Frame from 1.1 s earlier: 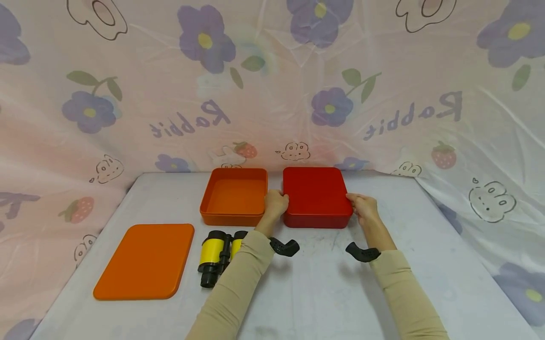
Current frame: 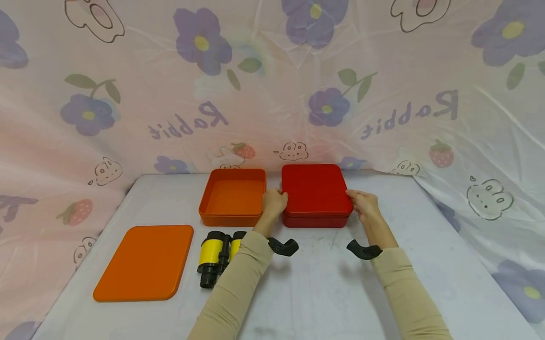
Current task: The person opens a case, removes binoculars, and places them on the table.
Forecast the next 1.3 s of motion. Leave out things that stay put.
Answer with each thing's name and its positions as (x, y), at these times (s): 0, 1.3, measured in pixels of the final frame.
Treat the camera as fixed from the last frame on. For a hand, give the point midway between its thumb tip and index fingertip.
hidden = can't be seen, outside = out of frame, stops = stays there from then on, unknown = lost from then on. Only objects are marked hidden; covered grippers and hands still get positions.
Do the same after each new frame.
red square lid: (316, 188) (330, 191)
left hand: (288, 195) (299, 194)
right hand: (348, 192) (367, 193)

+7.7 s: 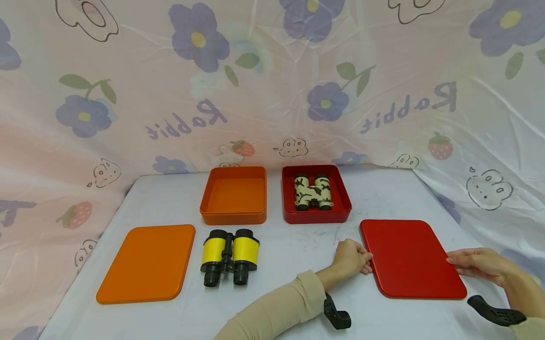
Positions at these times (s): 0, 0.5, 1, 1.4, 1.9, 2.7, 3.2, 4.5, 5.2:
left hand: (377, 260) (377, 261) (375, 256) (371, 241) (364, 227) (327, 200) (315, 190) (299, 181) (300, 184)

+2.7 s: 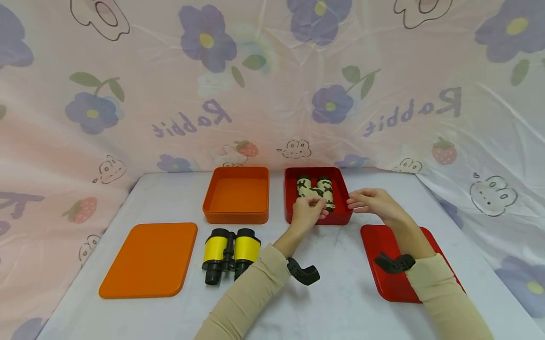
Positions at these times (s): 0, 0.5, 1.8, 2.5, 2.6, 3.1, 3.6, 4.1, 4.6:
left hand: (330, 201) (318, 191) (302, 182) (303, 185) (304, 185) (306, 187) (308, 187) (305, 182) (305, 182)
right hand: (354, 196) (346, 189) (334, 189) (330, 190) (330, 191) (332, 192) (334, 189) (337, 183) (337, 183)

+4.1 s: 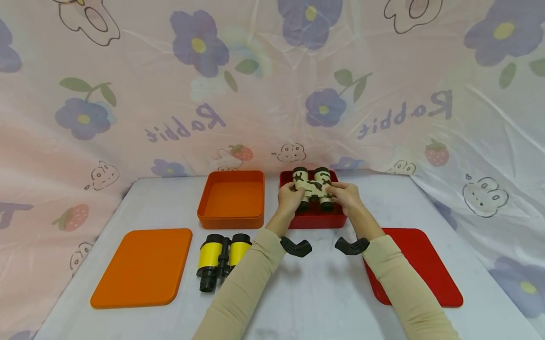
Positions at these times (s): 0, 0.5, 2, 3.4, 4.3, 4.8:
camouflage binoculars: (313, 189) (313, 189) (319, 199) (323, 217) (325, 234) (326, 243)
left hand: (301, 186) (300, 185) (306, 195) (308, 213) (309, 230) (310, 241)
right hand: (332, 185) (332, 185) (341, 194) (345, 213) (347, 230) (347, 240)

